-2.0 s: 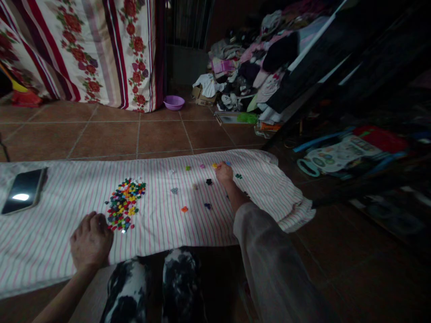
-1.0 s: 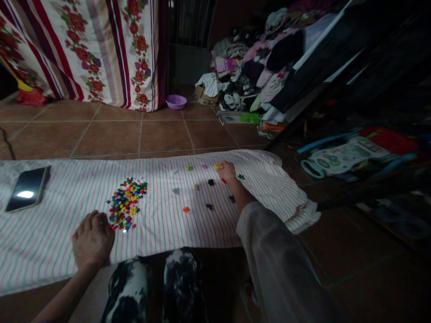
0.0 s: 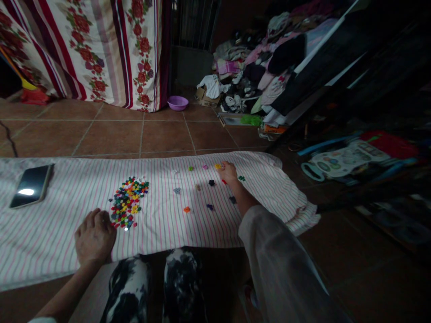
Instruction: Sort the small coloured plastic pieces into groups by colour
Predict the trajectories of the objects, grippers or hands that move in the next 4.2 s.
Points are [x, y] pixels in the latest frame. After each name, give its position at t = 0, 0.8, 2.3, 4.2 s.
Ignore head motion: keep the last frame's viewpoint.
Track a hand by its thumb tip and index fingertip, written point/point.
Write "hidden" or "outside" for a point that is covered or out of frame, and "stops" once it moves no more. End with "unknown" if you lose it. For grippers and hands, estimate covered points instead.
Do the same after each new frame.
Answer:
small green plastic piece: hidden [147, 190] [144, 191] [230, 171]
right hand: [221, 169]/[220, 164] [152, 191]/[148, 187] [145, 192]/[145, 191] [234, 171]/[232, 169]

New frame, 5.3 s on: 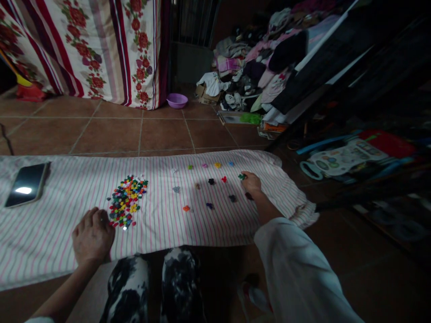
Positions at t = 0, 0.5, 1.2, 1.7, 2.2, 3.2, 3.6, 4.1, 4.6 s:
small orange plastic piece: hidden hidden hidden hidden [145, 189] [147, 188] [148, 191] [176, 198] [185, 206]
right hand: [245, 180]/[240, 174] [247, 177]/[243, 172] [229, 164]/[224, 159] [159, 186]/[153, 181] [148, 190]/[145, 186] [150, 188]/[149, 187] [151, 191]/[151, 189] [179, 204]/[174, 200] [191, 208]/[184, 203]

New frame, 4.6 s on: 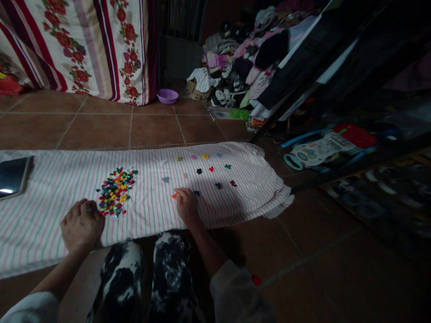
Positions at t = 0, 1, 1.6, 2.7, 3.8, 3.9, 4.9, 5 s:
right hand: [180, 196]/[173, 191] [169, 199]/[168, 194] [171, 197]/[167, 195] [174, 196]/[173, 190] [136, 183]/[132, 179] stops

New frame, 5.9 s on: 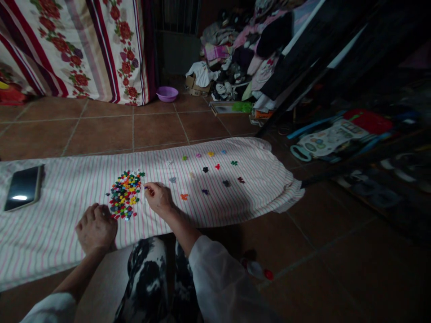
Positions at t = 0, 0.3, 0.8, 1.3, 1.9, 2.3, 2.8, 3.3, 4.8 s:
small dark purple plastic piece: [145, 188] [173, 188] [207, 190] stops
right hand: [148, 190]/[143, 187] [175, 190]/[171, 186] [209, 191]/[205, 187] [208, 191]/[205, 187] [205, 193]/[203, 186] [205, 195]/[202, 186] [206, 194]/[202, 188] [206, 194]/[202, 187] [209, 191]/[206, 186]

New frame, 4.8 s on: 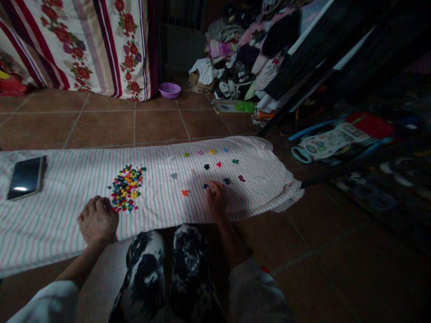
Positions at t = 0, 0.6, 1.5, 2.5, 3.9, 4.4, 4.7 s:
small green plastic piece: hidden hidden [140, 183] [147, 182] [239, 160] stops
right hand: [210, 188]/[207, 183] [152, 195]/[146, 191] [141, 187]/[139, 185] [148, 186]/[147, 187] [242, 161]/[237, 159] [239, 163]/[234, 159] [237, 163]/[234, 158]

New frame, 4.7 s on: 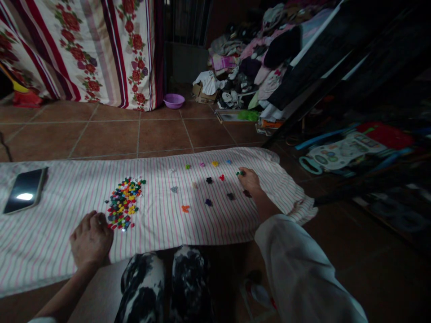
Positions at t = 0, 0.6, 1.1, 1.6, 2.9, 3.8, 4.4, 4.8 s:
small orange plastic piece: hidden hidden hidden hidden hidden [125, 203] [127, 208] [164, 204]
right hand: [240, 175]/[238, 170] [239, 175]/[234, 173] [240, 175]/[236, 171] [247, 176]/[242, 173] [138, 207]/[134, 205] [125, 207]/[126, 206] [131, 209]/[131, 207] [166, 209]/[162, 207]

